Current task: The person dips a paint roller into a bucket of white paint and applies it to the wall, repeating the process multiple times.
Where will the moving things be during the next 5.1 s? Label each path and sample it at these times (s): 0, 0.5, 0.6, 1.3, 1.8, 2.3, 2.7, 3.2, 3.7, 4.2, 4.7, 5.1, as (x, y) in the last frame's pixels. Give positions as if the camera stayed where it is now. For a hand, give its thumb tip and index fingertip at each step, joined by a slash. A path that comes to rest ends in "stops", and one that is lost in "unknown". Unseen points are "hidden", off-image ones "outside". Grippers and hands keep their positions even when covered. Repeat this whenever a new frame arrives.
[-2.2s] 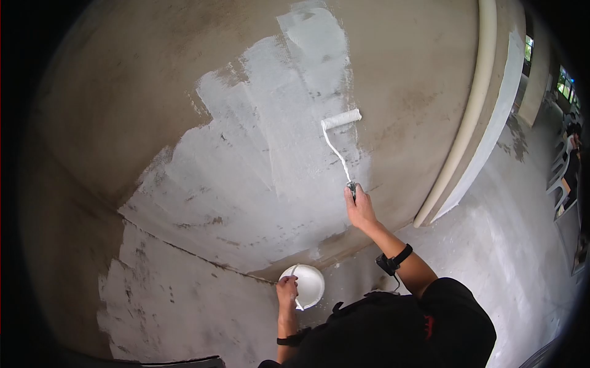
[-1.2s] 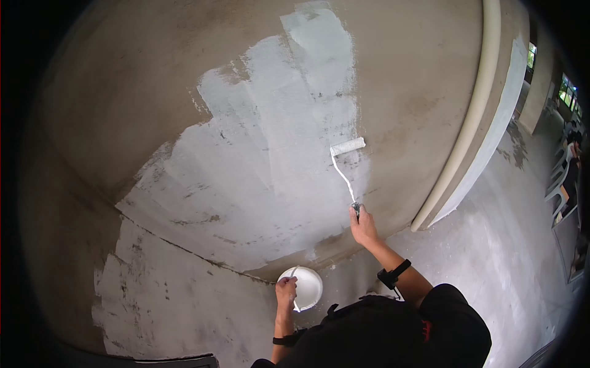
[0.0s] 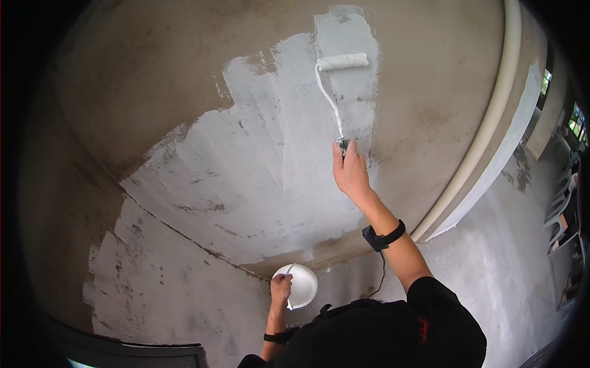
small paint roller: (331, 102) (336, 169) (333, 149) (321, 130) (307, 170) (258, 104) (276, 155) (257, 102) (333, 191) (362, 150) (365, 121) (357, 202)
white paint bucket: (295, 286) (297, 288) (296, 288) (290, 291) (287, 294) (281, 297) (281, 296) (285, 297) (291, 297) (300, 289) (302, 288) (304, 286)
left hand: (290, 275)/(291, 279) (292, 276)/(292, 281) (291, 276)/(291, 280) (284, 279)/(285, 284) (283, 283)/(284, 289) (277, 285)/(279, 291) (275, 285)/(277, 291) (280, 286)/(281, 290) (285, 286)/(285, 291) (293, 278)/(294, 283) (296, 277)/(296, 282) (298, 276)/(298, 280)
right hand: (335, 146)/(345, 151) (341, 203)/(350, 203) (338, 188)/(347, 190) (325, 171)/(334, 176) (321, 206)/(322, 210) (278, 142)/(278, 159) (288, 189)/(288, 204) (276, 142)/(274, 160) (346, 219)/(342, 230) (371, 179)/(363, 193) (376, 151)/(367, 170) (367, 223)/(362, 236)

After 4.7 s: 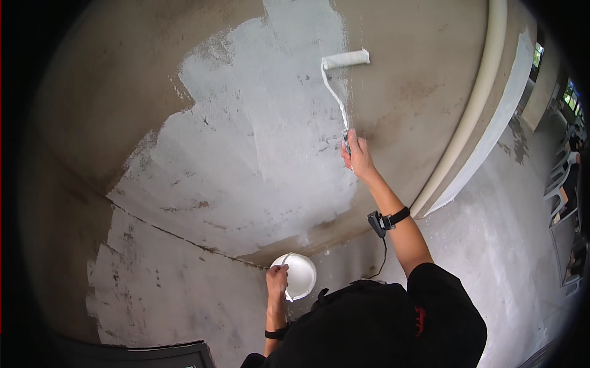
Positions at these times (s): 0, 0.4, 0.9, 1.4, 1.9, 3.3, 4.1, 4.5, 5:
small paint roller: (337, 99) (342, 183) (334, 153) (333, 181) (349, 213) (334, 228) (331, 218) (327, 225) (339, 203)
white paint bucket: (293, 276) (295, 274) (299, 275) (299, 273) (300, 277) (292, 281) (287, 284) (282, 287) (279, 292)
left hand: (286, 265)/(287, 271) (288, 264)/(288, 269) (290, 264)/(291, 269) (290, 265)/(291, 269) (290, 270)/(291, 275) (286, 280)/(289, 286) (285, 280)/(287, 286) (279, 282)/(282, 288) (279, 283)/(282, 289)
right hand: (352, 130)/(345, 151) (354, 204)/(351, 218) (352, 178)/(350, 188) (347, 203)/(344, 211) (358, 228)/(356, 235) (343, 237)/(343, 251) (340, 220)/(342, 229) (329, 228)/(330, 228) (354, 204)/(354, 216)

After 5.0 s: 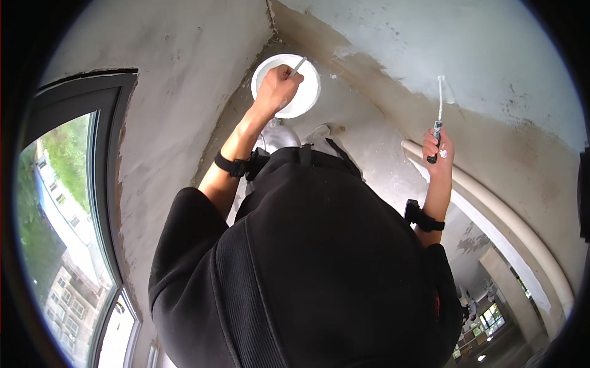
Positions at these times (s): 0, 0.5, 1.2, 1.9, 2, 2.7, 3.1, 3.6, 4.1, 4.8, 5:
small paint roller: (441, 107) (338, 115) (328, 112) (336, 116) (342, 117) (381, 113) (378, 109) (384, 109) (445, 131) (433, 115) (431, 115)
white paint bucket: (287, 86) (308, 77) (322, 89) (324, 82) (324, 76) (338, 76) (344, 71) (347, 71) (350, 80) (339, 110) (341, 108)
left hand: (300, 78)/(292, 84) (321, 68)/(311, 72) (332, 75)/(330, 81) (335, 67)/(332, 72) (337, 61)/(333, 65) (350, 55)/(348, 61) (354, 50)/(351, 56) (356, 49)/(354, 54) (358, 60)/(356, 66) (341, 96)/(337, 99) (344, 93)/(339, 98)
right hand: (444, 126)/(433, 132) (360, 140)/(363, 161) (339, 130)/(348, 130) (357, 144)/(361, 144) (364, 149)/(368, 146) (391, 154)/(372, 150) (388, 148)/(368, 145) (393, 152)/(373, 146) (426, 161)/(423, 159) (415, 136)/(410, 140) (417, 133)/(406, 136)

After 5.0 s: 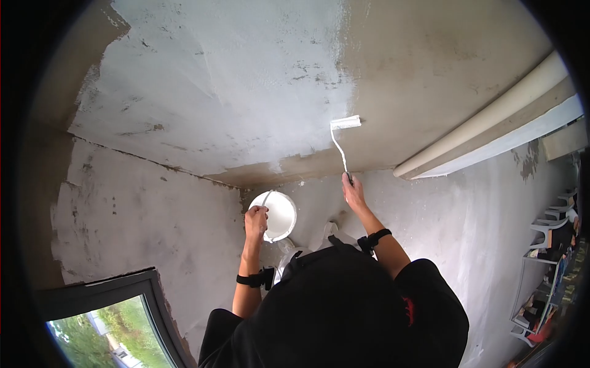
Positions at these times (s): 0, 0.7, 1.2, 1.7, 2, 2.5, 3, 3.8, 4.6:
small paint roller: (340, 149) (342, 150) (349, 124) (348, 80) (344, 92) (341, 134) (337, 158) (351, 145) (335, 160)
right hand: (344, 173)/(344, 183) (346, 175)/(345, 186) (354, 157)/(353, 171) (352, 122)/(349, 142) (348, 133)/(345, 151) (345, 160)/(345, 175) (343, 173)/(341, 190) (360, 170)/(356, 188) (339, 171)/(338, 188)

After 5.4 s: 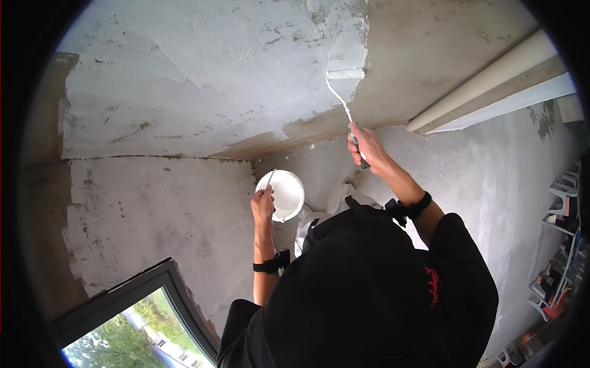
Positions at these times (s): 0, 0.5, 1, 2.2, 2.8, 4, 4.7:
small paint roller: (341, 99) (333, 122) (337, 105) (357, 100) (352, 102) (344, 116) (359, 91)
white paint bucket: (280, 195) (280, 196) (276, 199) (270, 192) (266, 191) (272, 187) (276, 185)
left hand: (269, 186)/(273, 193) (267, 187)/(271, 194) (264, 189)/(270, 198) (256, 182)/(262, 192) (256, 181)/(261, 189) (259, 178)/(264, 191) (264, 176)/(268, 185)
right hand: (353, 123)/(353, 140) (337, 129)/(336, 142) (349, 120)/(350, 133) (366, 108)/(369, 123) (358, 116)/(366, 130) (344, 119)/(345, 131) (372, 115)/(374, 135)

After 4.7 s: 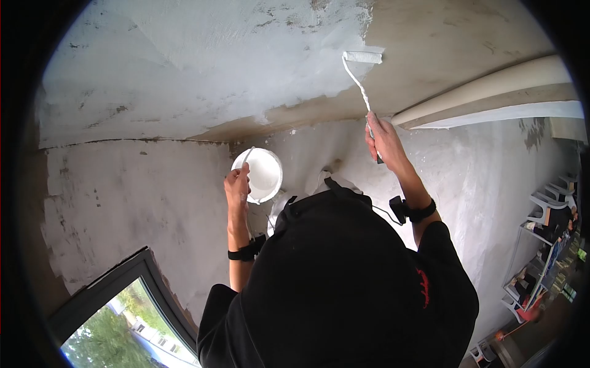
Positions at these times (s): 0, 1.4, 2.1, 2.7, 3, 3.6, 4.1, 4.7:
small paint roller: (360, 86) (368, 64) (381, 16) (387, 10) (356, 70) hidden hidden outside
white paint bucket: (257, 175) (245, 179) (244, 180) (251, 180) (249, 180) (248, 182) (237, 181) (238, 183)
left hand: (246, 164)/(249, 174) (238, 165)/(239, 176) (240, 161)/(242, 171) (247, 161)/(248, 170) (247, 160)/(248, 170) (243, 162)/(245, 171) (232, 164)/(235, 173) (234, 165)/(235, 173)
right hand: (371, 114)/(370, 135) (369, 104)/(361, 121) (381, 69)/(363, 88) (387, 63)/(369, 88) (358, 111)/(349, 129) unknown

